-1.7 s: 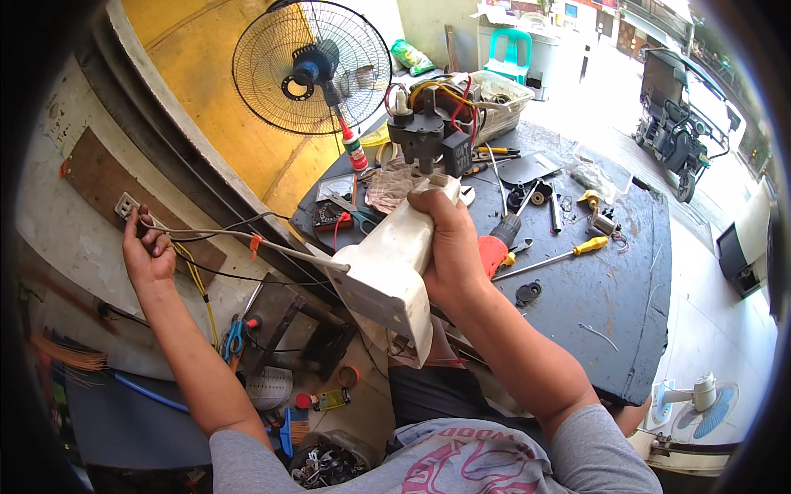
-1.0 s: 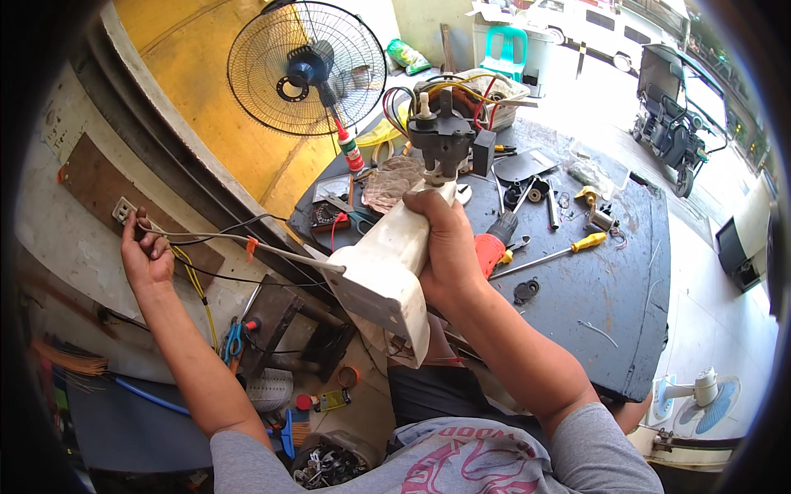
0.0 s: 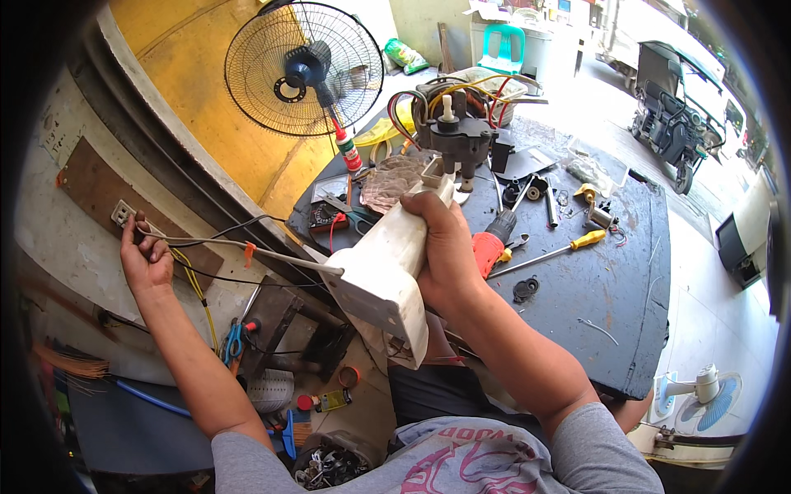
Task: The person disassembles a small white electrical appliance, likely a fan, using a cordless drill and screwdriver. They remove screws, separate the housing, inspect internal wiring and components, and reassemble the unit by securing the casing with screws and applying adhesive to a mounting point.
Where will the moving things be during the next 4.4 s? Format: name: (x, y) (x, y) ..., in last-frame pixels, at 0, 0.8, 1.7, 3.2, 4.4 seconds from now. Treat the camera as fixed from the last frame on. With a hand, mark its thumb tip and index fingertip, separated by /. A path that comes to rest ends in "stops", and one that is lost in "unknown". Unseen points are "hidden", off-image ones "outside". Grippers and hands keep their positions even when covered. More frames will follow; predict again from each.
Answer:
white fan body with exposed motor and cord: (405, 230) (405, 231) (403, 233) (408, 239) (561, 301)
left hand: (128, 216)/(138, 210) (127, 216)/(137, 210) (127, 215)/(136, 210) (122, 231)/(131, 221) (537, 263)/(549, 225)
right hand: (402, 198)/(404, 186) (402, 200)/(406, 188) (402, 201)/(405, 190) (410, 204)/(416, 198) (549, 292)/(563, 282)

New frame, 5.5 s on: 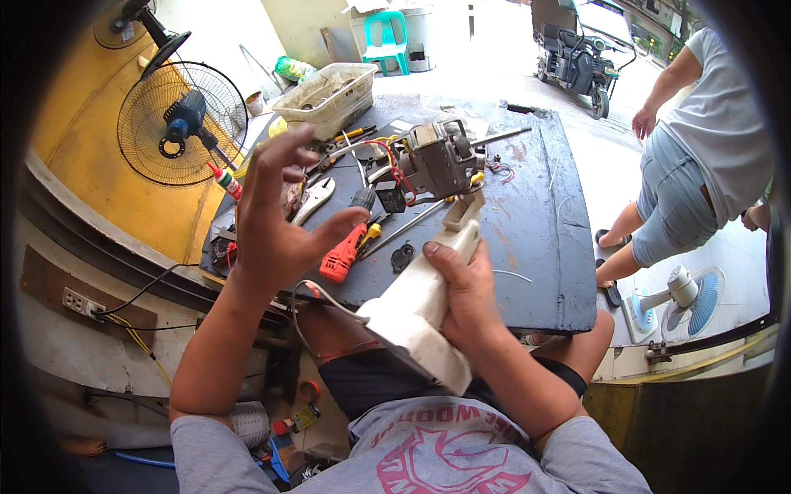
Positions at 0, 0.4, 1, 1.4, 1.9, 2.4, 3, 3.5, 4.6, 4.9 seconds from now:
white fan body with exposed motor and cord: (435, 257) (545, 277) (528, 270) (528, 276) (564, 278) (551, 276) (516, 276) (510, 274) stops
thin black tie wire: hidden hidden hidden hidden hidden hidden hidden (309, 123) (497, 191) (501, 193)
left hand: (368, 217)/(327, 140) (419, 266)/(411, 246) (406, 261)/(412, 251) (423, 253)/(424, 242) (502, 339)/(516, 316) (386, 242)/(362, 210) (344, 173)/(340, 168) (285, 163)/(291, 154) (494, 200)/(500, 180) (494, 200)/(502, 188)
right hand: (427, 246)/(452, 229) (527, 282)/(546, 255) (513, 259)/(528, 261) (519, 259)/(544, 252) (560, 257)/(553, 256) (553, 254)/(556, 252) (524, 273)/(544, 267) (523, 271)/(552, 250) (507, 203)/(511, 197) (508, 206)/(511, 197)

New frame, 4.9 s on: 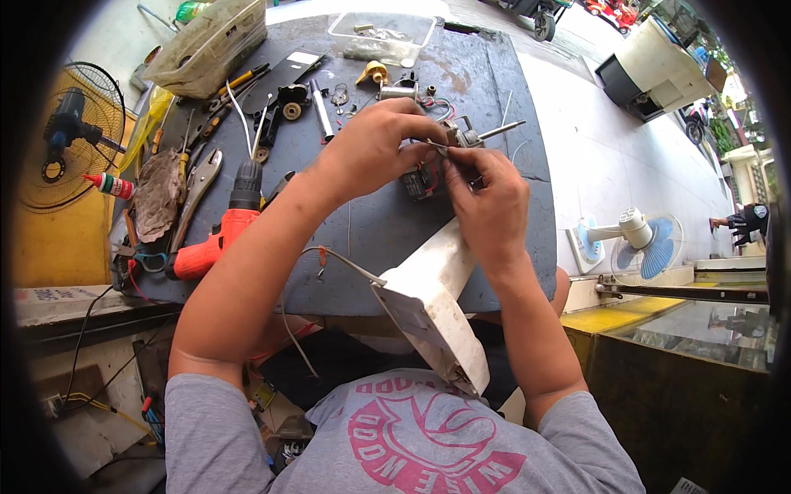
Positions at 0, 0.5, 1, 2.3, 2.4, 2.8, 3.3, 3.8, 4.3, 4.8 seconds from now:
thin black tie wire: (439, 146) (442, 142) (433, 153) (416, 165) (416, 164) (418, 161) (420, 162) (409, 166) (390, 168) (395, 164)
left hand: (429, 154)/(440, 137) (420, 141)/(442, 137) (440, 142)/(437, 133) (397, 172)/(394, 169) (397, 171)/(394, 166) (401, 166)/(399, 153) (404, 175)/(402, 167) (395, 180)/(393, 169) (381, 165)/(372, 170) (385, 161)/(380, 159)
right hand: (449, 165)/(454, 152) (441, 168)/(446, 156) (444, 162)/(449, 153) (443, 162)/(454, 158) (443, 163)/(454, 157) (441, 163)/(452, 157) (440, 162)/(452, 160) (437, 166)/(447, 166) (431, 170)/(442, 173) (428, 173)/(441, 176)

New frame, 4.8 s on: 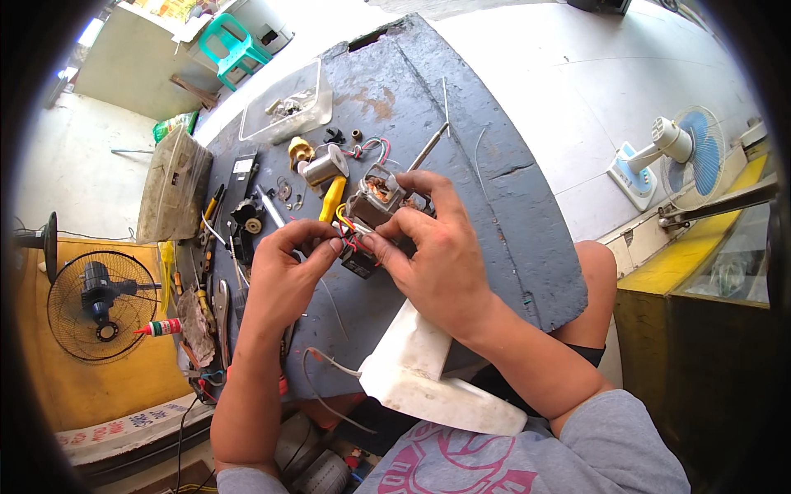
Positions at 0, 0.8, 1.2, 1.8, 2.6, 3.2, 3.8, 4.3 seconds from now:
thin black tie wire: (350, 240) (357, 237) (342, 250) (359, 234) (388, 213) (358, 195) (372, 219) (368, 223)
left hand: (336, 245)/(335, 241) (352, 247)/(343, 242) (331, 264)/(321, 254) (348, 236)/(339, 222) (385, 214)/(384, 202) (360, 199)/(361, 181) (351, 216)/(363, 204) (350, 213)/(362, 201)
right hand: (373, 244)/(389, 238) (376, 244)/(395, 233) (376, 241)/(392, 231) (383, 232)/(401, 196) (377, 231)/(403, 185) (384, 229)/(393, 214) stops

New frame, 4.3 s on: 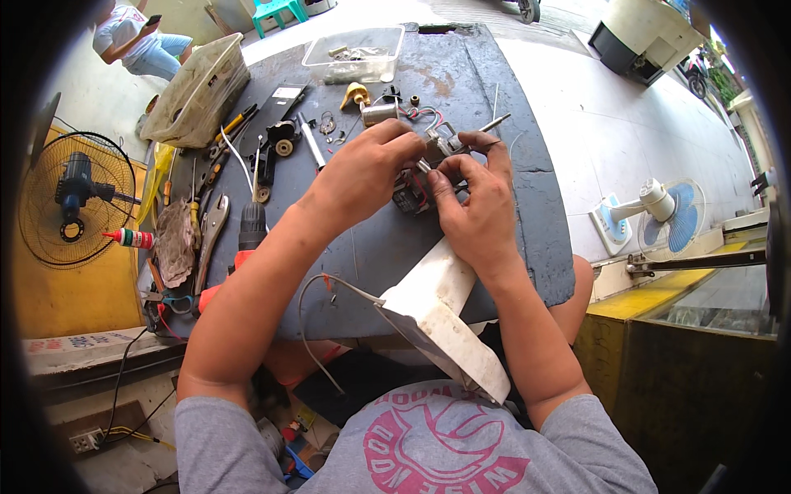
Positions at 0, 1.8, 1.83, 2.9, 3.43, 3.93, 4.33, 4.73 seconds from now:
thin black tie wire: (418, 170) (420, 162) (420, 162) (398, 187) (400, 175) (408, 165) stops
left hand: (403, 157)/(420, 149) (408, 162)/(422, 153) (410, 162)/(422, 154) (393, 207)/(387, 180) (393, 176)/(380, 162) (399, 171)/(394, 155) (402, 171)/(399, 157) (402, 163)/(399, 148)
right hand: (436, 179)/(444, 173) (437, 161)/(444, 152) (435, 163)/(442, 154) (426, 168)/(430, 154) (418, 169)/(421, 153) (419, 171)/(420, 152) unknown

